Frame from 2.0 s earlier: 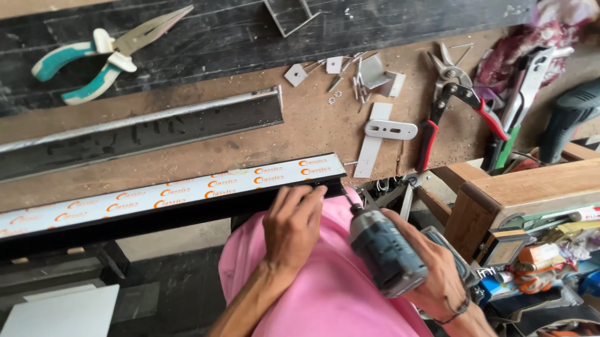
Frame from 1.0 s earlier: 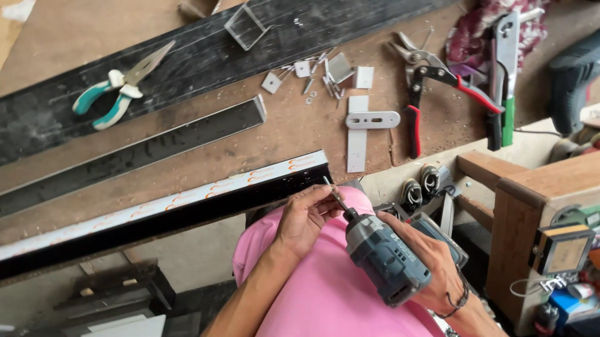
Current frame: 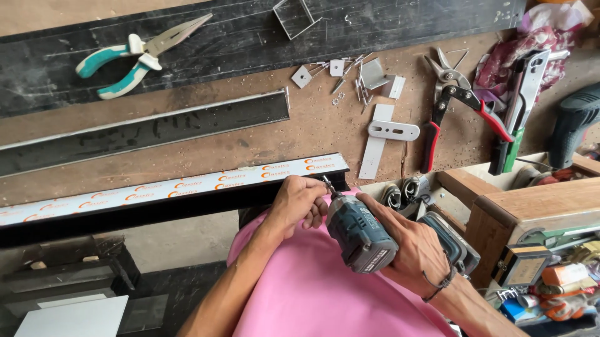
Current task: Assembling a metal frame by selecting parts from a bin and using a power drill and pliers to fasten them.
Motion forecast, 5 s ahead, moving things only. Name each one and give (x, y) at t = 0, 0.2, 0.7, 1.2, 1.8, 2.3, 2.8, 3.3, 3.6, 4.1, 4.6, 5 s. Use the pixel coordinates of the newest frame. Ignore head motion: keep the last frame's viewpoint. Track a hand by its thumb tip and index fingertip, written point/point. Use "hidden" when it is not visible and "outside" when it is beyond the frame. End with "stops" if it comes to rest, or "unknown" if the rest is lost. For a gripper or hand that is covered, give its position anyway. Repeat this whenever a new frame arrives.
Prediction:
blue cordless impact driver: (362, 234) (360, 229) (357, 228) (360, 228) (357, 225) (357, 228) (350, 229) (360, 227) (349, 221) (350, 221) (355, 221) (358, 223)
black aluminum profile with white printed film: (173, 199) (173, 199) (173, 199) (170, 199) (161, 200) (166, 199) (165, 199) (161, 200) stops
left hand: (328, 193)/(324, 207) (329, 191)/(330, 203) (323, 196)/(322, 204) (253, 190)/(266, 171) (255, 186)/(264, 174) stops
right hand: (367, 251)/(364, 194) (367, 247)/(361, 188) (359, 248)/(358, 190) (356, 243)/(355, 189) (359, 242)/(348, 188) (359, 238)/(347, 191) (352, 239)/(340, 191) (354, 237)/(355, 187) (344, 229)/(337, 189) (350, 236)/(342, 185) (361, 238)/(348, 186) (364, 240)/(348, 189)

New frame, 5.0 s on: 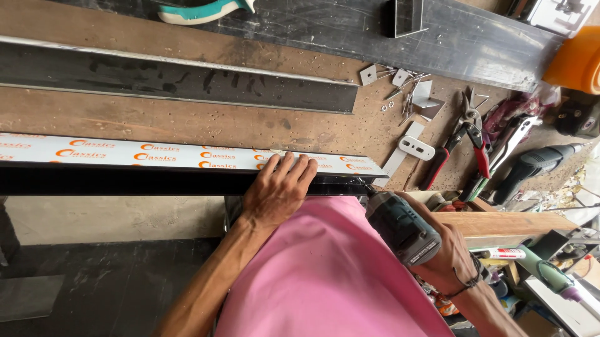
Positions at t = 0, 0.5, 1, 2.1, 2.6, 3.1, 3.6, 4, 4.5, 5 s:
blue cordless impact driver: (403, 228) (403, 230) (393, 236) (364, 247) (361, 247) (363, 243) (374, 239) (373, 237) (368, 234) (360, 235)
black aluminum profile with white printed film: (192, 168) (194, 167) (205, 167) (255, 162) (255, 163) (247, 164) (212, 167) (191, 168) (186, 167) (180, 167)
left hand: (304, 172)/(313, 161) (363, 176)/(357, 186) (355, 176)/(347, 185) (351, 174)/(342, 182) (349, 172)/(340, 183) (349, 173)/(339, 182) (303, 171)/(321, 160) (301, 172)/(315, 161) (301, 172)/(313, 160) (302, 168)/(309, 160)
right hand: (407, 245)/(397, 195) (403, 244)/(403, 197) (394, 264)/(392, 222) (374, 254)/(378, 211) (375, 253)/(375, 210) (373, 248)/(377, 207) (373, 248)/(376, 195) (367, 250)/(373, 196) (357, 249)/(367, 192) (356, 254)/(365, 194)

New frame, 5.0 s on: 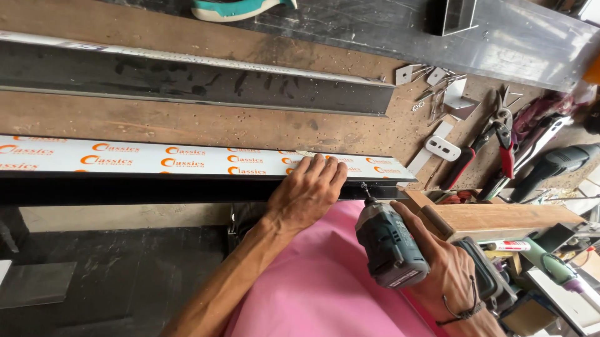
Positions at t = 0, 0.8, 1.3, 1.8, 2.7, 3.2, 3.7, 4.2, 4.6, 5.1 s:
blue cordless impact driver: (391, 244) (393, 252) (393, 249) (396, 249) (395, 249) (392, 245) (393, 241) (390, 241) (396, 242) (450, 290)
left hand: (332, 174)/(338, 165) (331, 173)/(334, 162) (332, 173)/(334, 162) (330, 172)/(334, 161) (333, 174)/(337, 161) (332, 173)/(335, 162) (332, 171)/(336, 162) (332, 173)/(338, 162) (333, 172)/(338, 162) (357, 211)/(353, 175)
right hand: (387, 263)/(396, 202) (386, 264)/(397, 208) (387, 259)/(394, 208) (389, 257)/(396, 208) (390, 260)/(397, 206) (389, 258)/(396, 203) (387, 253)/(397, 201) (380, 259)/(397, 201) (390, 258)/(399, 202) (433, 302)/(461, 245)

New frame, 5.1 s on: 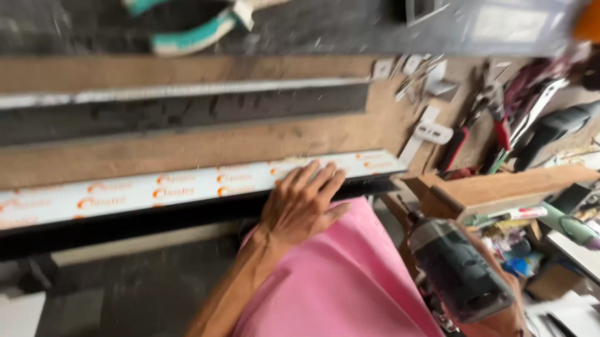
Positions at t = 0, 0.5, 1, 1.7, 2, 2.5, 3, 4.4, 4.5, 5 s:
blue cordless impact driver: (457, 269) (446, 238) (492, 182) (491, 98) (496, 101) outside stops
small silver rivet: hidden hidden hidden (413, 82) (488, 63) outside outside outside outside outside
left hand: (351, 207)/(342, 173) (390, 162)/(382, 168) (426, 148)/(441, 142) (405, 78)/(421, 63) (492, 64)/(490, 46) outside outside outside outside outside
right hand: (440, 284)/(461, 225) (437, 256)/(455, 263) (478, 203)/(491, 179) (463, 117)/(501, 68) (460, 131)/(508, 73) outside outside outside outside outside

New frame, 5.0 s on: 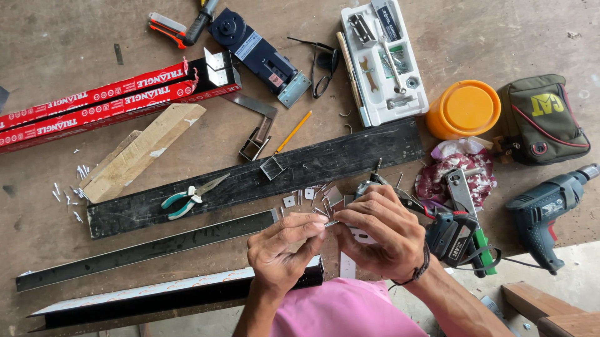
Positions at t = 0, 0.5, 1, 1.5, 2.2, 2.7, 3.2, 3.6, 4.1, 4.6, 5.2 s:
small silver rivet: (331, 224) (332, 220) (332, 217) (331, 217) (329, 220) (329, 219) (329, 220) (333, 219) (335, 209) (335, 188) (345, 157)
left hand: (324, 232)/(321, 230) (325, 226)/(324, 224) (327, 228)/(324, 221) (326, 227)/(323, 215) (329, 229)/(326, 211) (330, 227)/(327, 214) (331, 227)/(328, 212) (334, 230)/(330, 214) (332, 221)/(331, 211) (332, 202)/(330, 193) (341, 171)/(340, 165)
right hand: (335, 225)/(336, 218) (338, 220)/(336, 216) (337, 216)/(337, 212) (335, 216)/(338, 212) (340, 219)/(337, 215) (337, 219)/(338, 213) (338, 218)/(337, 213) (339, 215)/(337, 212) (337, 207)/(337, 204) (337, 188)/(339, 179) (348, 152)/(352, 154)

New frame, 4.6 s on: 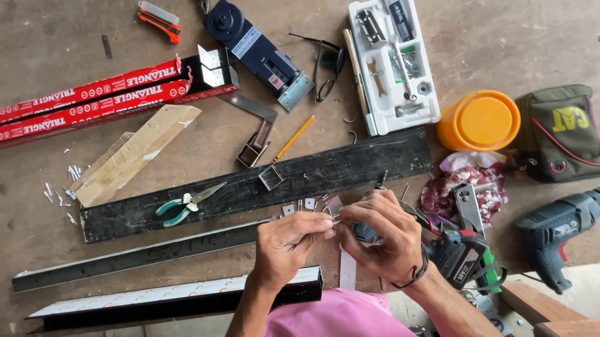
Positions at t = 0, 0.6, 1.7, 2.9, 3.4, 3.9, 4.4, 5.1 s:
black aluminum profile with white printed film: (176, 299) (176, 299) hidden (164, 310) (157, 310) (139, 326) (151, 317) (155, 312)
small silver rivet: (337, 222) (348, 183) hidden hidden hidden hidden hidden hidden
slotted silver pivot plate: (366, 246) (366, 246) (366, 246) (366, 246) (364, 244) (330, 277) (290, 279) (287, 280)
left hand: (333, 235)/(330, 226) (343, 197)/(342, 191) (262, 107)/(262, 101) (225, 308)/(216, 289) (214, 308)/(207, 287) (251, 320)/(249, 311) (271, 310)/(267, 289) (271, 308)/(267, 288)
right hand: (338, 224)/(341, 215) (352, 178)/(356, 181) (368, 177)/(367, 174) (343, 310)/(343, 299) (371, 258)/(373, 243) (346, 281)/(340, 277) (313, 276)/(310, 267) (308, 284)/(306, 280)

